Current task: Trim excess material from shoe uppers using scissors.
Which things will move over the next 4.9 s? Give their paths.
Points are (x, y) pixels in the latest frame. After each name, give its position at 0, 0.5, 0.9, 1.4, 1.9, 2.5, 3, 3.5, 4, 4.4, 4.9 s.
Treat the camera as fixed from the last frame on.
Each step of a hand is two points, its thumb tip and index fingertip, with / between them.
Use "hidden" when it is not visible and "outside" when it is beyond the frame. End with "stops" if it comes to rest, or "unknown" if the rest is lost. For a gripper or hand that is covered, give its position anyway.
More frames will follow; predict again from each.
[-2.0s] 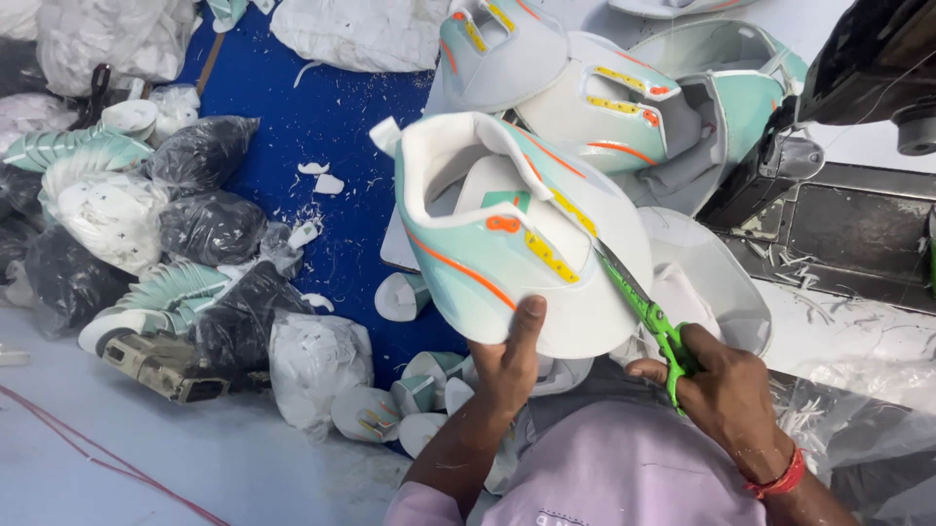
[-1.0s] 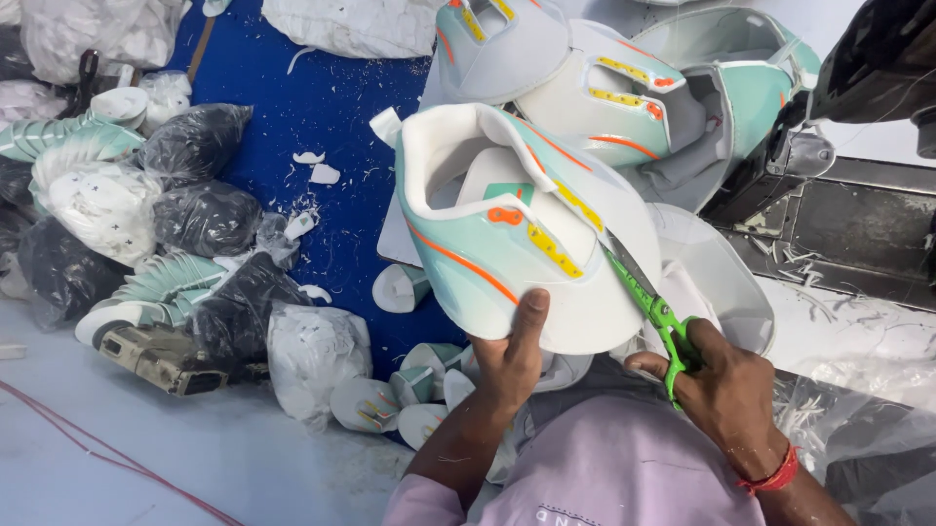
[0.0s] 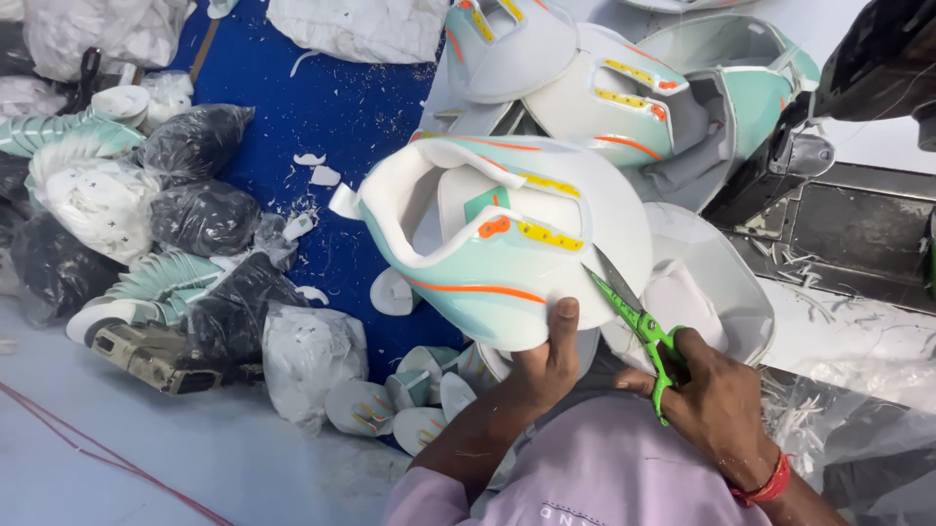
white and mint shoe upper with orange stripes: (505, 243) (519, 250) (522, 251) (520, 251) (527, 252) (520, 232) (623, 256) (666, 238) (600, 247) (547, 220) (561, 226)
green-handled scissors: (645, 326) (647, 330) (648, 330) (653, 332) (654, 329) (658, 321) (785, 273) (882, 268) (860, 240) (696, 315) (672, 339)
left hand: (574, 301)/(553, 259) (598, 320)/(576, 273) (602, 329)/(588, 286) (596, 326)/(576, 278) (600, 330)/(579, 281) (576, 309)/(557, 263) (536, 296)/(542, 264) (605, 280)/(574, 217) (595, 299)/(567, 263) (545, 265)/(520, 242) (570, 301)/(540, 265)
right hand: (616, 386)/(677, 365) (614, 388)/(677, 369) (622, 392)/(677, 370) (625, 392)/(678, 375) (623, 386)/(681, 375) (641, 366)/(695, 374) (773, 365)/(720, 304) (701, 321)/(700, 256) (737, 281)/(734, 295) (667, 396)/(679, 335) (648, 414)/(668, 363)

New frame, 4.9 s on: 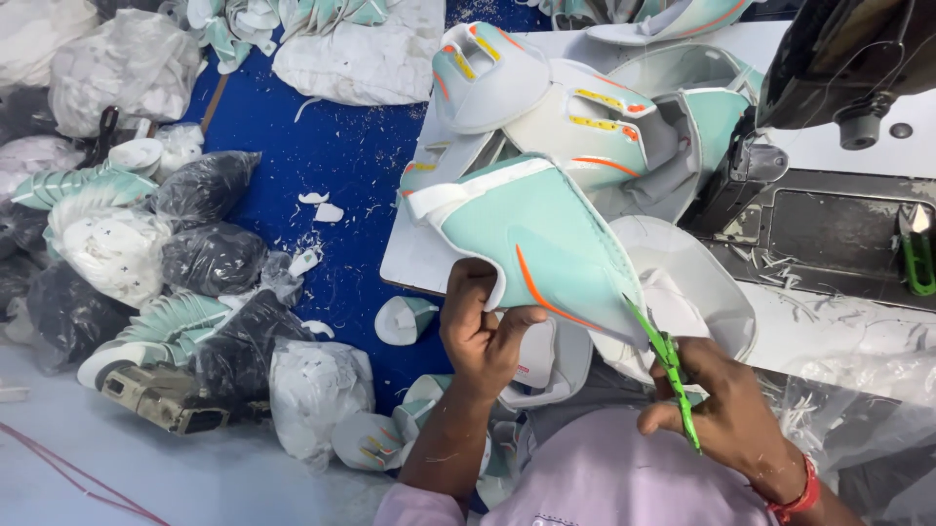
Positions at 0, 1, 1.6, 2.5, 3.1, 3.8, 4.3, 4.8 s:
white and mint shoe upper with orange stripes: (538, 245) (543, 246) (543, 305) (555, 303) (562, 304) (548, 292) (543, 286) (533, 289)
green-handled scissors: (663, 351) (670, 351) (689, 338) (697, 340) (676, 332) (665, 336) (664, 337) (711, 333)
left hand: (550, 315)/(522, 283) (552, 321)/(524, 295) (440, 266)/(504, 242) (478, 301)/(495, 306) (495, 326)/(494, 328) (493, 305)/(495, 316) (509, 321)/(500, 326) (482, 301)/(488, 311)
right hand: (642, 426)/(662, 376) (648, 415)/(668, 399) (660, 396)/(676, 386) (665, 390)/(734, 374) (659, 393)/(677, 385) (640, 398)/(693, 375) (635, 399)/(687, 378) (678, 394)/(692, 380)

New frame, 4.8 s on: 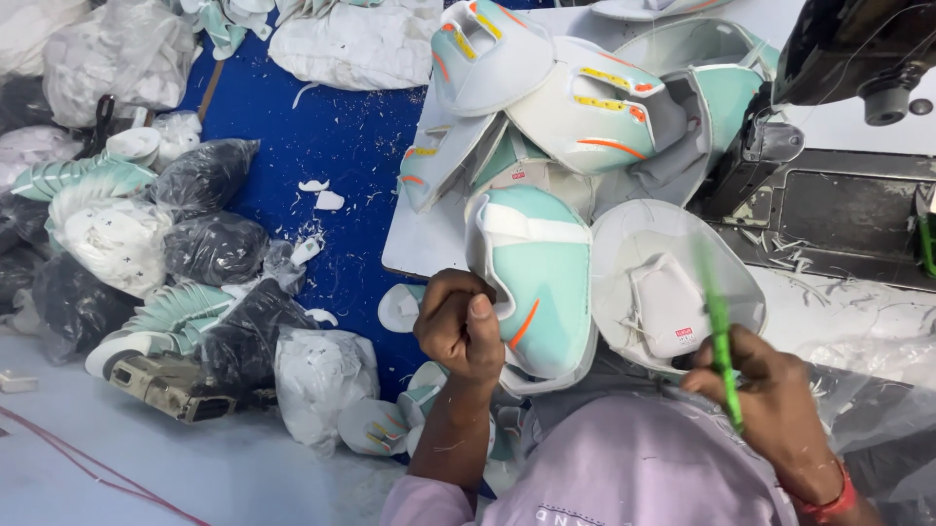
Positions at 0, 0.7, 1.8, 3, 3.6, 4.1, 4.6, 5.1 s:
white and mint shoe upper with orange stripes: (535, 281) (545, 298) (588, 292) (583, 237) (595, 237) (614, 265) (621, 225) (600, 203)
green-handled scissors: (718, 321) (668, 332) (732, 266) (735, 327) (737, 330) (762, 329) (730, 329) (694, 334)
left hand: (483, 294)/(490, 304) (483, 295)/(500, 301) (517, 231)/(537, 221) (516, 279)/(522, 255) (521, 268)/(536, 249) (537, 286)/(549, 263) (544, 268)/(550, 241) (545, 266)/(535, 227)
right hand: (684, 384)/(699, 369) (638, 389)/(695, 371) (659, 347)/(659, 314) (748, 412)/(744, 409) (740, 418)/(745, 392) (787, 416)/(779, 395) (712, 409)/(742, 377) (683, 382)/(748, 375)

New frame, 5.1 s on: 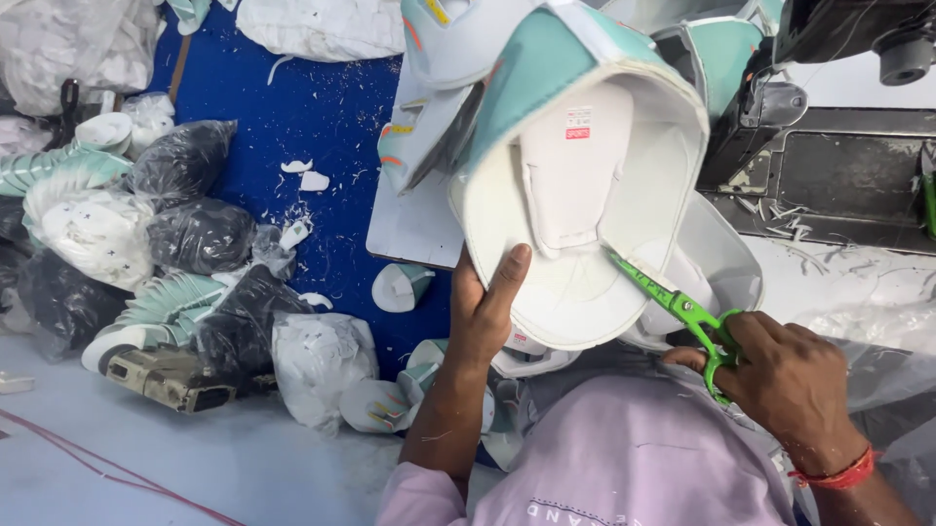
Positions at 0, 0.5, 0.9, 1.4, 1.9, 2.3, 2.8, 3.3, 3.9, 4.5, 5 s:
white and mint shoe upper with orange stripes: (579, 178) (603, 183) (620, 176) (618, 172) (662, 169) (557, 151) (668, 226) (686, 207) (618, 239) (581, 237) (574, 352)
green-handled scissors: (683, 308) (681, 311) (672, 315) (671, 317) (862, 379) (747, 276) (856, 224) (867, 258) (765, 246) (734, 275) (683, 240)
left hand: (522, 250)/(512, 207) (555, 271)/(530, 217) (600, 295)/(549, 215) (599, 296)/(560, 231) (550, 255)/(521, 197) (506, 236)/(508, 205) (567, 323)/(575, 274) (517, 266)/(497, 209) (546, 286)/(556, 245) (517, 280)/(522, 236) (524, 230)/(564, 217)
right hand: (672, 359)/(738, 349) (663, 365)/(726, 356) (653, 372)/(724, 357) (651, 377)/(712, 358) (742, 345)/(751, 336) (704, 331)/(711, 322) (718, 293)/(717, 280) (726, 299)/(718, 286) (692, 304)/(702, 299) (694, 322)/(734, 317) (639, 305)/(628, 290)

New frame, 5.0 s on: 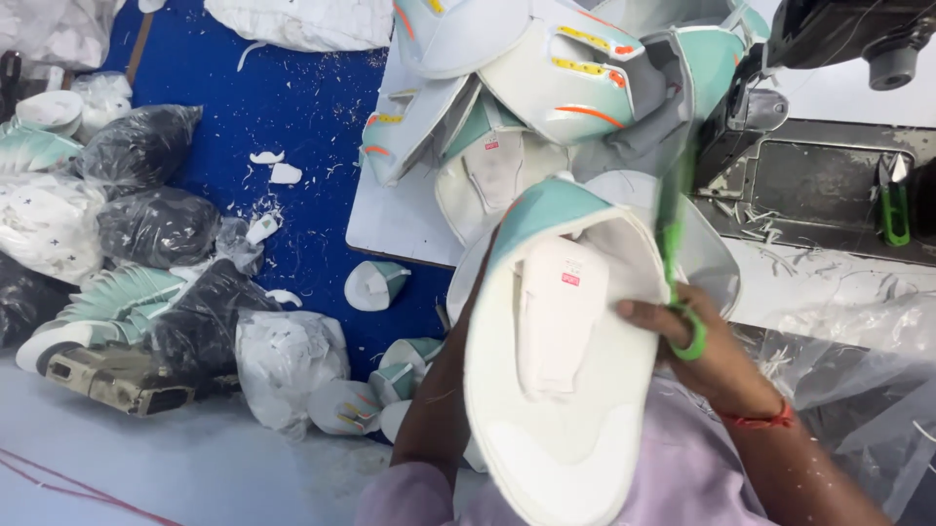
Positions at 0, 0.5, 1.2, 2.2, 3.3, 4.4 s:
white and mint shoe upper with orange stripes: (563, 351) (541, 318) (543, 349) (526, 363) (452, 362) (529, 349)
green-handled scissors: (671, 241) (655, 302) (643, 302) (655, 303) (642, 330) (648, 301)
left hand: (517, 229)/(554, 216) (523, 230)/(553, 218) (484, 275)/(509, 263) (486, 273)/(506, 263) (493, 283)/(508, 271) (487, 321)/(500, 306)
right hand: (629, 305)/(616, 290) (631, 367)/(686, 329) (631, 363)/(666, 337) (639, 351)/(668, 349) (653, 407)/(645, 380) (632, 356)/(676, 345)

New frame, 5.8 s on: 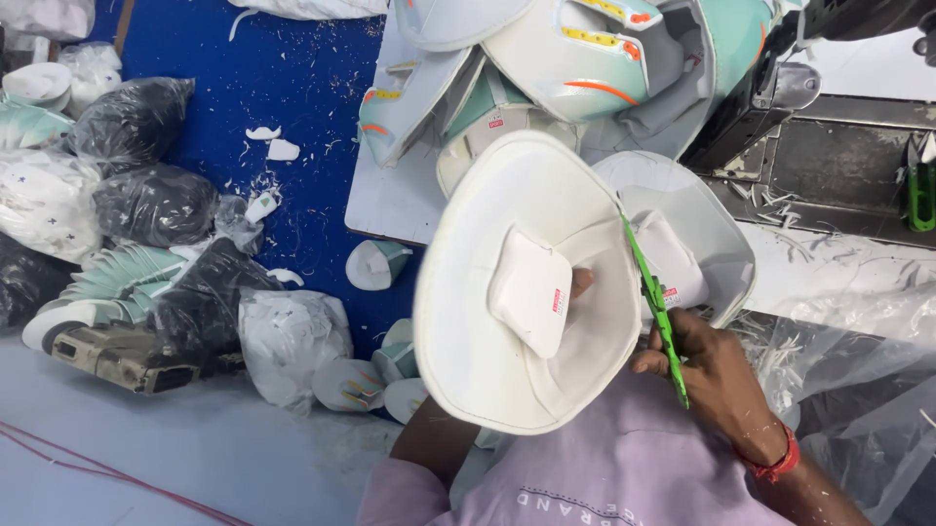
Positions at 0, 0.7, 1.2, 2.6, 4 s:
white and mint shoe upper with orange stripes: (526, 285) (570, 276) (501, 239) hidden hidden
green-handled scissors: (654, 295) (669, 286) (658, 293) (653, 291) (693, 269)
left hand: (385, 339)/(403, 318) (403, 149)/(418, 141) (441, 96)/(452, 91) (504, 19)/(509, 14) (505, 13)/(509, 3)
right hand: (633, 363)/(657, 353) (637, 351)/(704, 331) (642, 356)/(655, 357) (640, 350)/(663, 353) (672, 322)/(682, 326)

